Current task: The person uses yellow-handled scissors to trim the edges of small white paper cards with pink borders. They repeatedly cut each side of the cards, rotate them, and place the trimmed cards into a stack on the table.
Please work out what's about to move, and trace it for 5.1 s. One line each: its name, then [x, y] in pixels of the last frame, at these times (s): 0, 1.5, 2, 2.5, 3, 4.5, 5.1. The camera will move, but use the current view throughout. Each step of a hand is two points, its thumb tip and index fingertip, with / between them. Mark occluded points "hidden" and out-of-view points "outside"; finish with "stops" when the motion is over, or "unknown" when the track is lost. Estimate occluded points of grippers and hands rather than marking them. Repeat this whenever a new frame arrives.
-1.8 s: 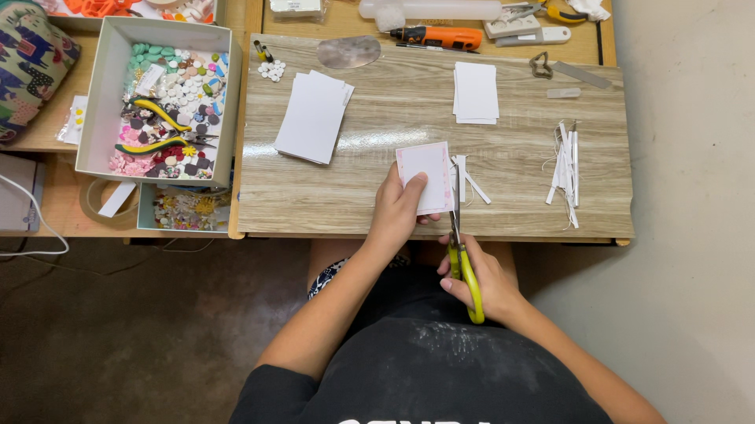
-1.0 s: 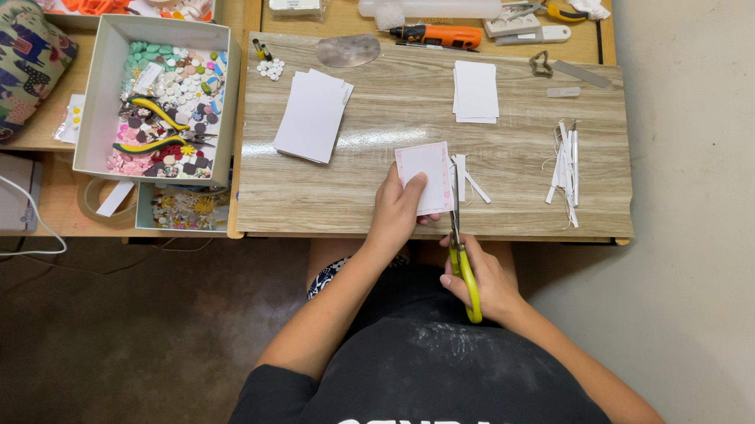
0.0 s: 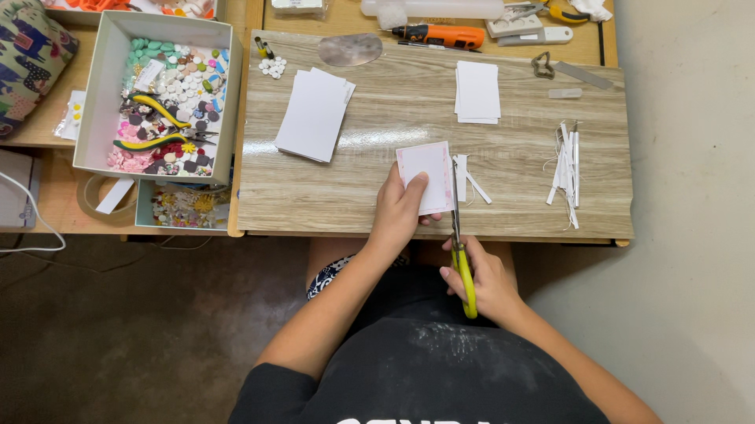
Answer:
right hand: [444, 271]/[445, 249] [445, 264]/[448, 250] [445, 262]/[449, 250] [444, 263]/[448, 251] [447, 262]/[452, 236] [446, 253]/[449, 245] [447, 253]/[448, 247]

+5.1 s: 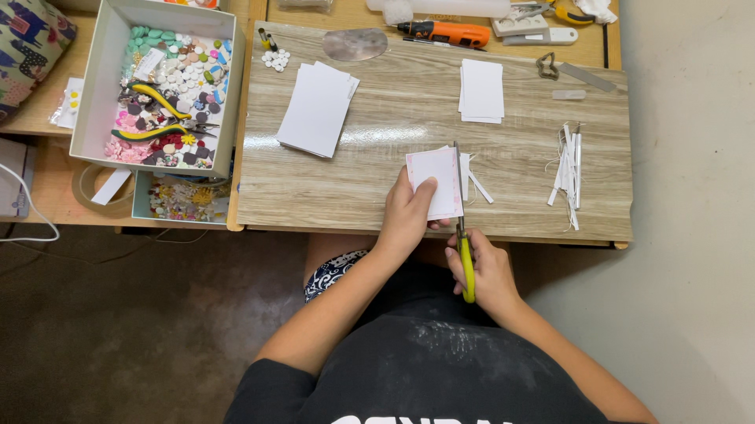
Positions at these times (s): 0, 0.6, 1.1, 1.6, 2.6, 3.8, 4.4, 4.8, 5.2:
yellow-handled scissors: [462, 230] [465, 229] [465, 228] [461, 217] [515, 234] [486, 219] [451, 204] stops
pink-bordered printed card: [435, 184] [439, 188] [437, 188] [408, 168] [483, 151] [483, 148] [427, 173] [430, 176] [437, 174]
left hand: [431, 180]/[433, 183] [433, 184]/[431, 184] [434, 181]/[436, 184] [404, 165]/[404, 163] [483, 147]/[481, 146] [484, 142]/[482, 136] [426, 168]/[423, 165] [427, 171]/[426, 168] [434, 175]/[426, 174]
right hand: [448, 252]/[449, 246] [448, 247]/[451, 241] [449, 248]/[451, 240] [453, 249]/[464, 208] [510, 256]/[521, 229] [491, 237]/[492, 201] [488, 214]/[461, 197] [475, 211]/[462, 200] [447, 201]/[449, 172]

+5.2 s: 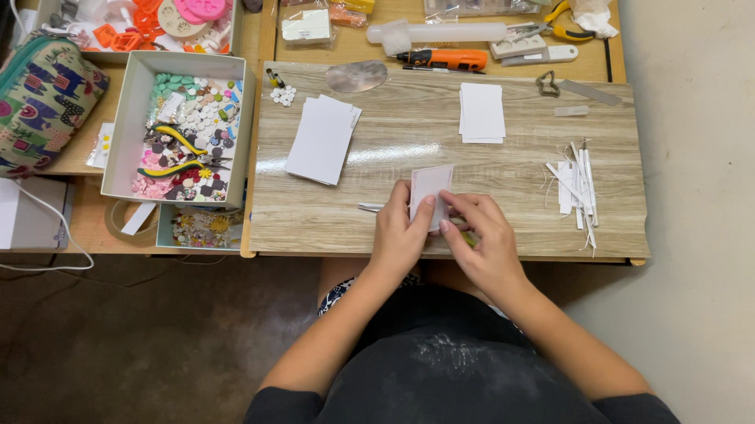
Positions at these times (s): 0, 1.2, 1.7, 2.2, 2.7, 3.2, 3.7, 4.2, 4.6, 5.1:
pink-bordered printed card: [431, 198] [486, 194] [507, 129] [514, 101] [507, 108] [457, 131] [386, 168] [375, 170] stops
white paper card: [421, 188] [453, 194] [476, 132] [482, 106] [477, 101] [482, 106] stops
left hand: [427, 199]/[420, 197] [441, 197]/[436, 183] [460, 130]/[463, 114] [472, 105]/[474, 90] [475, 102]/[475, 87] [442, 123]/[435, 107] [348, 166]/[334, 144] [339, 168]/[311, 142] [335, 167]/[309, 138] [341, 153]/[315, 129]
right hand: [441, 224]/[442, 195] [483, 196]/[481, 194] [500, 132]/[502, 123] [514, 101]/[519, 91] [509, 109]/[515, 96] [460, 132]/[468, 113] [392, 169]/[396, 138] [382, 170]/[386, 142] stops

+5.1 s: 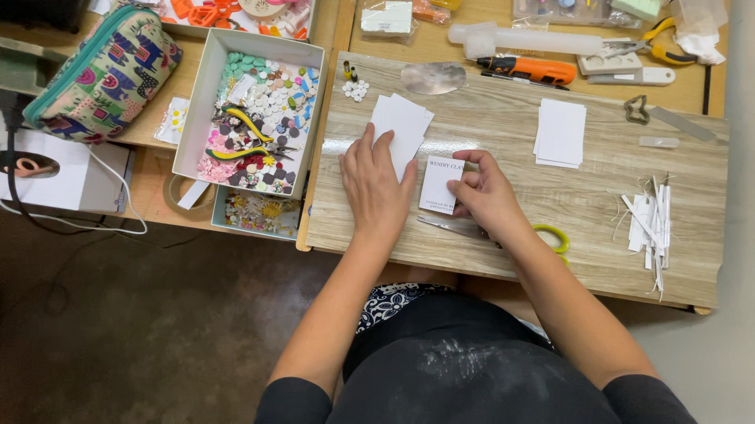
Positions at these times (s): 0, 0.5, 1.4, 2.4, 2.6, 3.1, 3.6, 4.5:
pink-bordered printed card: [441, 184] [437, 178] [433, 169] [471, 179] [494, 192] [520, 202] [520, 202] [513, 200]
white paper card: [396, 132] [397, 135] [402, 154] [463, 186] [486, 195] [512, 203] [514, 203] [507, 201]
left hand: [412, 164]/[389, 137] [411, 166]/[389, 140] [413, 172]/[399, 153] [461, 186]/[456, 172] [484, 192]/[480, 175] [508, 201]/[498, 181] [508, 208]/[498, 187] [507, 206]/[499, 204]
right hand: [452, 185]/[457, 157] [454, 174]/[453, 152] [439, 168]/[439, 142] [483, 186]/[503, 163] [507, 196]/[511, 193] [526, 209]/[532, 209] [530, 205]/[529, 206] [526, 204]/[522, 207]

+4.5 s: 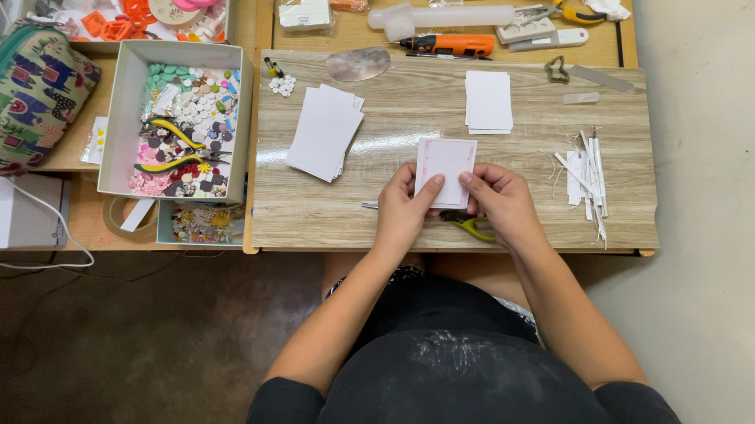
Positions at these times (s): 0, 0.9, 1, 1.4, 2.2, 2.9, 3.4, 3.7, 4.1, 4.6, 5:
yellow-handled scissors: [458, 219] [458, 219] [458, 219] [461, 219] [475, 225] [456, 174] [479, 170] [493, 169] [495, 177] [483, 242] [475, 246]
pink-bordered printed card: [447, 172] [443, 173] [440, 172] [454, 170] [435, 170] [450, 226] [452, 200] [454, 183] [460, 189] [437, 171] [445, 173]
white paper card: [442, 174] [440, 175] [436, 173] [451, 170] [433, 169] [448, 228] [452, 202] [453, 184] [457, 188] [436, 171] [444, 173]
left hand: [439, 178]/[434, 178] [436, 176]/[431, 181] [434, 174]/[429, 180] [448, 172]/[442, 177] [427, 168]/[419, 169] [452, 222]/[440, 214] [451, 189]/[438, 175] [465, 191]/[455, 182] [460, 193]/[455, 185] [433, 173]/[431, 169] [442, 174]/[438, 166]
right hand: [461, 175]/[459, 178] [463, 178]/[459, 176] [467, 181]/[462, 174] [493, 206]/[483, 194] [506, 256]/[501, 221] [460, 213]/[461, 176] [464, 212]/[473, 178] [467, 197]/[482, 172] [470, 204]/[487, 180] [479, 274]/[478, 241] [468, 288]/[470, 241]

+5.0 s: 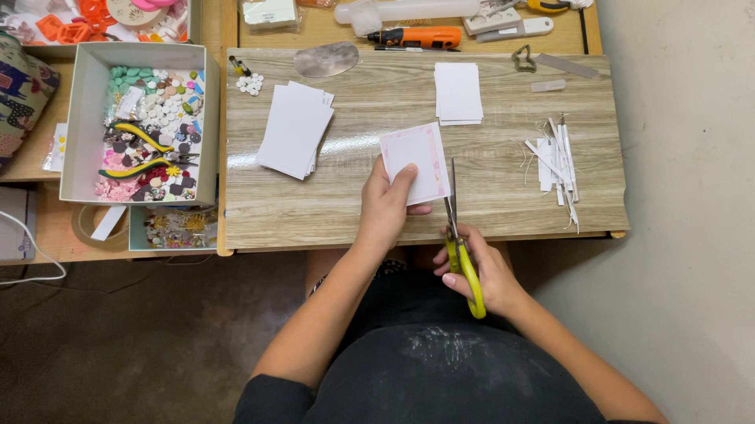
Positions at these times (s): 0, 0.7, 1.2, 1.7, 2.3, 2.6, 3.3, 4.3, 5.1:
pink-bordered printed card: [415, 165] [421, 170] [421, 170] [420, 170] [419, 171] [418, 171] [419, 171] [425, 187] [424, 187]
white paper card: [414, 165] [420, 170] [419, 171] [419, 170] [418, 171] [417, 171] [417, 171] [424, 187] [423, 187]
left hand: [411, 166]/[408, 158] [418, 171]/[415, 164] [417, 173]/[414, 165] [416, 172]/[416, 166] [416, 172]/[415, 168] [415, 172]/[415, 168] [416, 173]/[413, 165] [423, 187]/[421, 178] [421, 189]/[421, 183]
right hand: [444, 278]/[446, 232] [442, 277]/[442, 231] [441, 274]/[442, 237] [444, 266]/[444, 240] [444, 265]/[443, 242] [443, 263]/[442, 243] [442, 259]/[443, 242] [445, 263]/[448, 242] [444, 256]/[445, 243]

